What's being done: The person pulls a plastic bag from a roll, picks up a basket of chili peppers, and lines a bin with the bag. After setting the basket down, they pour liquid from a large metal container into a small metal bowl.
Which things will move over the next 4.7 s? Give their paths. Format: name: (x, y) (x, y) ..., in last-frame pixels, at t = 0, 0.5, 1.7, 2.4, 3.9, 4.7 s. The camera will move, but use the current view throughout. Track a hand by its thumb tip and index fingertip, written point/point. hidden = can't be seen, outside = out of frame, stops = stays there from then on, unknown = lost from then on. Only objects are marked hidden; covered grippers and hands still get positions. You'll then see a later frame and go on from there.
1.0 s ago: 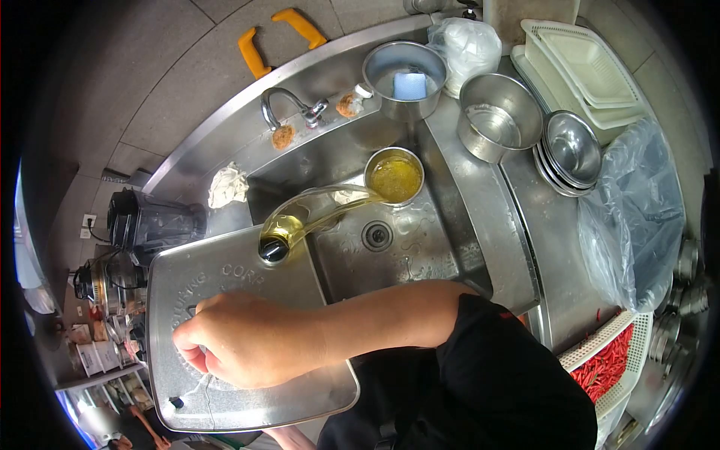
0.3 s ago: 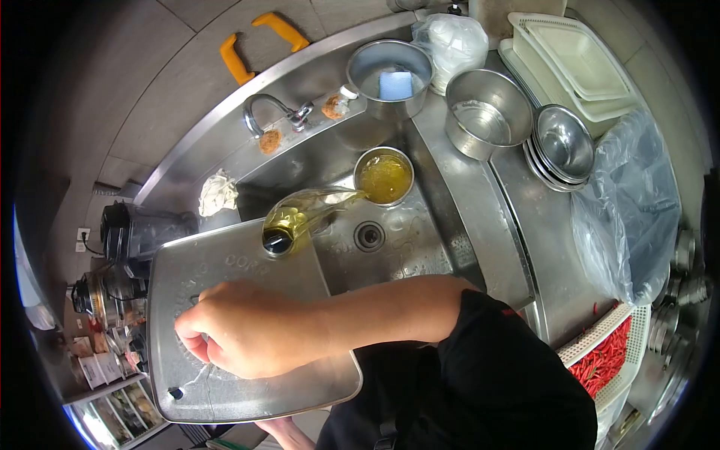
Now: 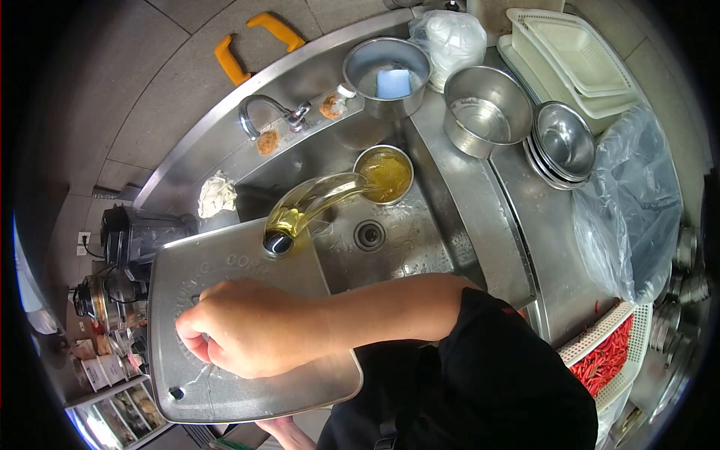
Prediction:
large square metal oil can: (251, 321) (252, 318) (253, 318) (247, 332) (227, 402) outside
left hand: (251, 395)/(252, 383) (246, 394)/(250, 381) (247, 395)/(250, 382) (256, 390)/(259, 380) (263, 404)/(269, 402) (265, 394)/(276, 391)
right hand: (218, 347)/(215, 350) (219, 344)/(220, 348) (218, 345)/(218, 348) (205, 388)/(204, 390) (184, 443)/(189, 446) outside

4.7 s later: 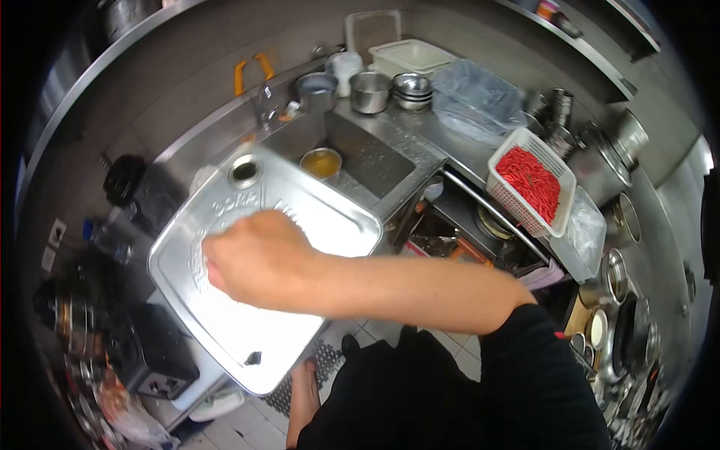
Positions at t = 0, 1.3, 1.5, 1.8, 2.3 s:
large square metal oil can: (266, 265) (470, 324) (468, 319) (469, 313) (468, 311)
left hand: (282, 334)/(293, 327) (393, 329)/(388, 333) (350, 382)/(341, 380) (330, 400)/(326, 411) (365, 356)/(362, 361)
right hand: (218, 263)/(231, 257) (475, 321)/(471, 329) (472, 316)/(469, 321) (475, 312)/(472, 317) (466, 307)/(466, 309)

